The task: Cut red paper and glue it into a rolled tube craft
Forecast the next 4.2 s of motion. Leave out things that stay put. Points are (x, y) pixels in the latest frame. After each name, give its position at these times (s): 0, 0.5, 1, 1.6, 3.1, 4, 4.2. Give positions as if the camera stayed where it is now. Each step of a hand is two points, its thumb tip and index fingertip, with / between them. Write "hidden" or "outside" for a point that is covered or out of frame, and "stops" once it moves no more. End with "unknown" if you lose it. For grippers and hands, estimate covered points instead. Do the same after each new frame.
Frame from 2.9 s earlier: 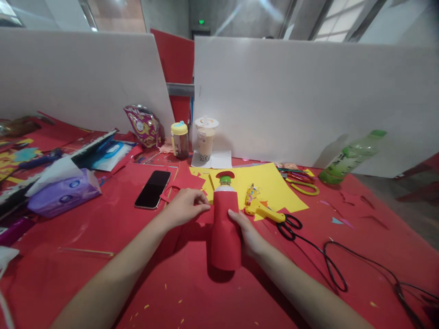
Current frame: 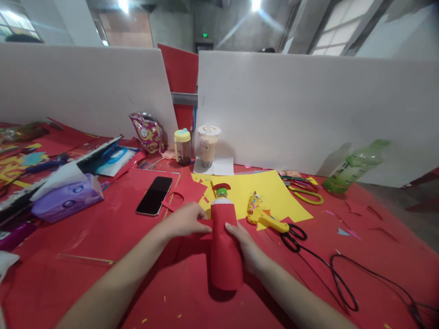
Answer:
bottle wrapped in red paper: (226, 242) (226, 243) (220, 241) (216, 237) (213, 218) (213, 236) (210, 234)
left hand: (209, 229)/(197, 230) (211, 230)/(197, 229) (208, 236)/(208, 208) (218, 262)/(220, 220) (229, 263)/(230, 228) (226, 227)/(222, 207) (218, 215)/(216, 198)
right hand: (224, 222)/(218, 215) (223, 222)/(217, 219) (217, 227)/(215, 222) (219, 232)/(212, 218) (254, 232)/(242, 228) (253, 212)/(252, 208) (275, 225)/(269, 219)

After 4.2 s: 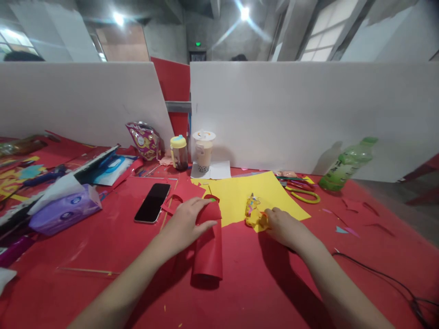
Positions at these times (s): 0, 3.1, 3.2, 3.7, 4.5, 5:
left hand: (215, 220)/(213, 202) (210, 222)/(216, 201) (211, 222)/(216, 201) (211, 224)/(217, 203) (213, 219)/(216, 202) (233, 234)/(233, 212)

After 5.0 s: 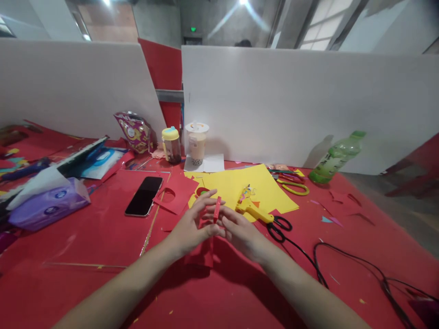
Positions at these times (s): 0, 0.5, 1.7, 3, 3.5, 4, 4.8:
bottle wrapped in red paper: (201, 232) (200, 233) (211, 232) (207, 231) stops
red paper strip: (217, 210) (234, 202) (245, 212) (227, 224) (225, 225) (224, 225) (222, 227)
left hand: (222, 226)/(223, 205) (205, 205)/(202, 186) (199, 229)/(201, 218) (195, 231)/(198, 221) (195, 231)/(198, 222) (196, 230)/(197, 223) (195, 232)/(200, 220)
right hand: (220, 217)/(210, 210) (235, 206)/(234, 206) (249, 213)/(252, 213) (231, 224)/(234, 224) (229, 223)/(231, 224) (229, 222)/(228, 224) (229, 227)/(227, 230)

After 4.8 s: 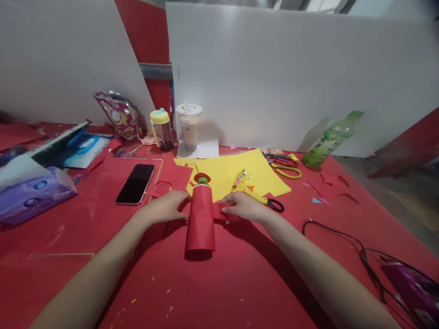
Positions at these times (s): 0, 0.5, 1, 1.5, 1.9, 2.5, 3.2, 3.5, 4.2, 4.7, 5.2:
bottle wrapped in red paper: (201, 217) (200, 216) (201, 223) (200, 224) (200, 225) stops
red paper strip: (217, 211) (213, 211) (202, 217) (200, 219) (200, 219) (197, 220) stops
left hand: (190, 217)/(194, 205) (191, 203)/(190, 201) (192, 208)/(185, 203) (191, 210)/(185, 205) (191, 210)/(185, 204) (187, 212)/(181, 218) (189, 213)/(183, 218) (189, 213)/(183, 216) (188, 216)/(183, 220) (190, 218)/(186, 224) (188, 218)/(183, 222)
right hand: (223, 211)/(221, 214) (216, 207)/(219, 212) (215, 213)/(219, 219) (214, 214)/(218, 220) (214, 214)/(216, 219) (213, 214)/(215, 219) (213, 214)/(215, 218) (213, 214)/(215, 218) (217, 216)/(219, 220) (210, 215)/(214, 221) (213, 213)/(218, 219)

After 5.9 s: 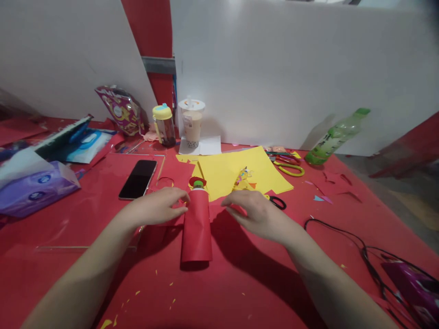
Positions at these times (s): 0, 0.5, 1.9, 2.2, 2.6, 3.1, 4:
bottle wrapped in red paper: (197, 224) (205, 224) (200, 225) (200, 225) (200, 225) (200, 224) (207, 226)
red paper strip: (198, 216) (205, 215) (213, 216) (213, 216) (214, 216) (213, 215) hidden
left hand: (188, 208)/(189, 207) (200, 232)/(207, 207) (201, 228)/(202, 205) (201, 229)/(201, 207) (201, 228)/(199, 211) (200, 227)/(196, 214) (203, 201)/(205, 197)
right hand: (231, 208)/(221, 211) (221, 229)/(217, 209) (217, 208)/(214, 203) (215, 207)/(213, 201) (213, 208)/(213, 201) (214, 208)/(215, 201) (217, 200)/(218, 191)

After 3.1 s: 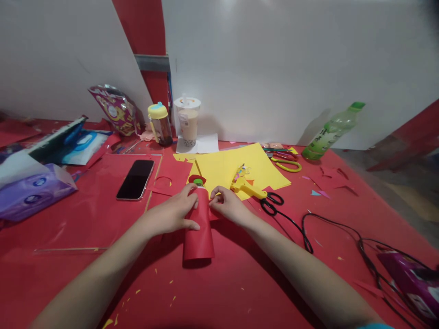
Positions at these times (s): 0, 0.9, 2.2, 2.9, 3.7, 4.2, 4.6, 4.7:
bottle wrapped in red paper: (198, 222) (205, 224) (192, 203) (204, 203) (199, 153) (189, 155) (186, 160) (186, 160)
red paper strip: (211, 213) hidden (196, 216) (203, 196) (194, 174) (189, 162) (195, 160) (195, 160)
left hand: (198, 225)/(194, 213) (201, 199)/(203, 195) (149, 194)/(164, 185) (203, 211)/(195, 189) (153, 175)/(154, 165) (164, 181)/(159, 170) (179, 192)/(179, 192) (184, 196)/(183, 199)
right hand: (212, 205)/(212, 199) (215, 198)/(215, 189) (217, 210)/(222, 199) (216, 213)/(222, 211) (210, 179)/(213, 184) (189, 170)/(200, 172) (240, 184)/(240, 180) (250, 187)/(249, 183)

